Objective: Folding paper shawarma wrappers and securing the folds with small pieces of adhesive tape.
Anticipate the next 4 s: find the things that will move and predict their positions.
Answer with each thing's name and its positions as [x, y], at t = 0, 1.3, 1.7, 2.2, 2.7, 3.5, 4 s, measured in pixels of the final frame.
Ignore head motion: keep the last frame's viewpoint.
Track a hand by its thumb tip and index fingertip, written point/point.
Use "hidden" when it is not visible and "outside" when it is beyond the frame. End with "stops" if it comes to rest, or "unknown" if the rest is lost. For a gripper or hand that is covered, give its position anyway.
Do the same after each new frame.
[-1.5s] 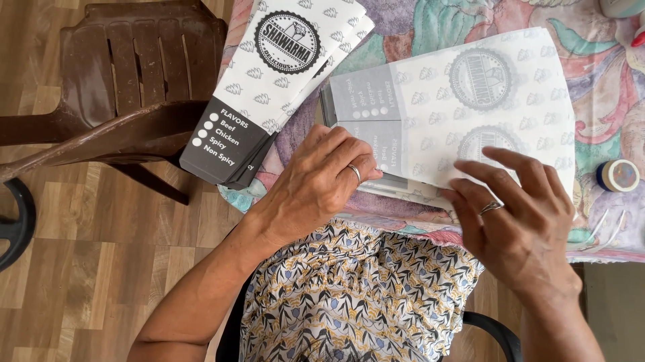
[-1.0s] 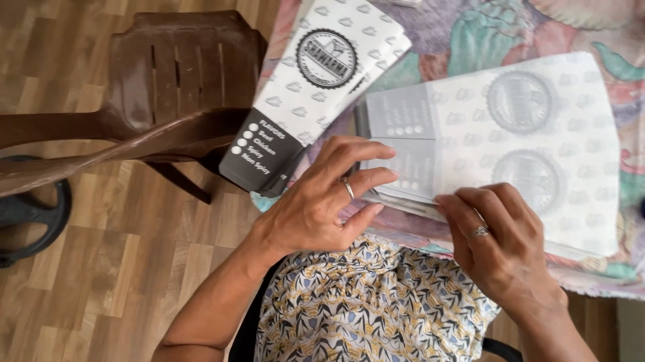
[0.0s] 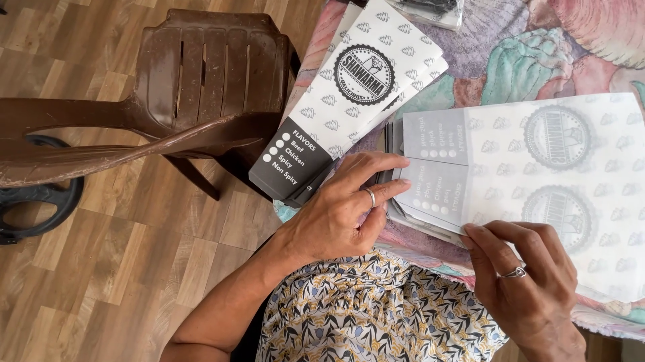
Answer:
pale translucent shawarma wrapper sheet: [529, 186] [530, 185] [532, 183] [539, 181] [546, 177] [540, 162] [542, 168]
printed shawarma paper wrapper: hidden hidden hidden hidden [474, 232] [471, 219] [475, 224]
left hand: [381, 195]/[406, 184] [387, 203]/[420, 192] [422, 220]/[422, 214] [428, 215]/[423, 212] [431, 210]/[421, 210] [431, 193]/[416, 198] [454, 221]/[446, 217]
right hand: [468, 233]/[469, 227] [474, 233]/[469, 226] [481, 232]/[472, 228] [487, 236]/[486, 236] [485, 234]/[487, 230] [485, 225]/[492, 228] [485, 221]/[499, 226]

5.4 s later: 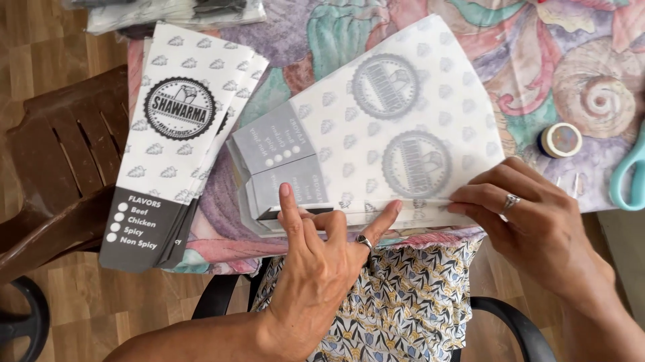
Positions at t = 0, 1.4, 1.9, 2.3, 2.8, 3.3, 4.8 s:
pale translucent shawarma wrapper sheet: [378, 139] [381, 135] [377, 135] [364, 136] [361, 139] [358, 140] [351, 151]
printed shawarma paper wrapper: [368, 213] [384, 207] [384, 210] [372, 207] [370, 208] [369, 213] [358, 216]
small round blue container with cream rim: [560, 141] [560, 141] [556, 134] [444, 203] [499, 202] [496, 202] [320, 210]
left hand: [303, 222]/[403, 204] [311, 227]/[418, 201] [332, 222]/[417, 199] [330, 225]/[414, 196] [324, 225]/[416, 196] [347, 226]/[414, 199] [370, 245]/[326, 202]
right hand: [453, 207]/[455, 198] [479, 199]/[498, 184] [541, 145]/[564, 141] [440, 228]/[442, 203] [490, 230]/[496, 205] [483, 227]/[496, 200] [373, 229]/[374, 203]

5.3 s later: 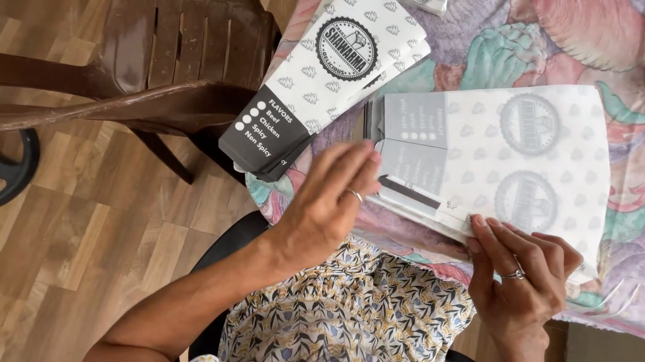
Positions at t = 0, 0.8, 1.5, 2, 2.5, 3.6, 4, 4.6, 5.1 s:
pale translucent shawarma wrapper sheet: [496, 166] [493, 165] [495, 169] [503, 170] hidden [491, 166] [493, 166] [503, 150] [504, 158]
printed shawarma paper wrapper: [456, 214] [452, 213] [455, 221] [461, 207] hidden [473, 215] [475, 218] [477, 208] [476, 215]
left hand: [384, 190]/[389, 163] [383, 193]/[405, 173] [384, 191]/[376, 198] [437, 184]/[435, 184] [454, 250]/[425, 217] [456, 236]/[443, 190] [455, 235]/[446, 190] [457, 236]/[449, 192] [460, 235]/[451, 193]
right hand: [474, 232]/[475, 225] [473, 232]/[475, 221] [492, 232]/[476, 224] [473, 225]/[480, 224] unknown

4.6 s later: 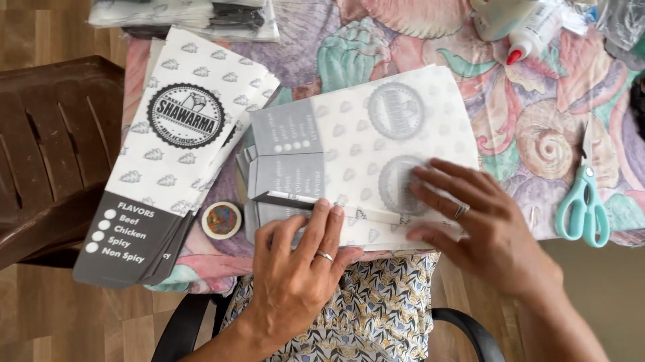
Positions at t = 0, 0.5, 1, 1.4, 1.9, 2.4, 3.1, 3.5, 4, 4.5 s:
pale translucent shawarma wrapper sheet: [368, 153] [379, 157] [385, 154] [387, 151] [412, 151] [398, 154] [387, 155] [382, 157] [367, 169] [403, 144]
printed shawarma paper wrapper: [368, 214] [372, 218] [376, 214] [375, 214] [383, 215] [377, 218] [375, 216] [375, 220] [386, 223] [378, 218]
left hand: [362, 247]/[338, 210] [364, 245]/[339, 211] [364, 244]/[348, 206] [362, 237]/[353, 206] [362, 221]/[356, 205] [348, 212]/[356, 198] [341, 215]/[353, 198] [336, 215]/[351, 201] [350, 224]/[357, 207] [366, 242]/[352, 211]
right hand: [409, 236]/[408, 185] [410, 236]/[415, 198] [485, 184]/[484, 167] [466, 191]/[479, 181] [472, 197]/[489, 175] [452, 251]/[457, 209] [450, 250]/[458, 210] [448, 250]/[456, 215] [469, 180]/[484, 154] [493, 153]/[509, 134]

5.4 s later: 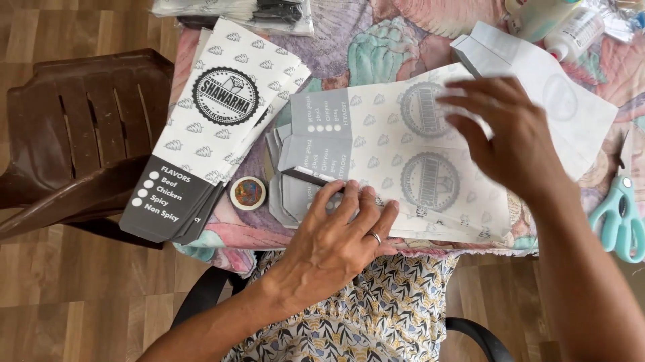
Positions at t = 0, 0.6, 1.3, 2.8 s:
printed shawarma paper wrapper: [393, 161] [390, 155] [393, 171] [411, 179]
left hand: [396, 249]/[392, 204] [398, 253]/[390, 203] [376, 225]/[376, 213] [329, 181]/[338, 194]
right hand: [446, 114]/[439, 101] [403, 76]/[409, 78] [384, 204]/[381, 198] [486, 237]/[479, 221]

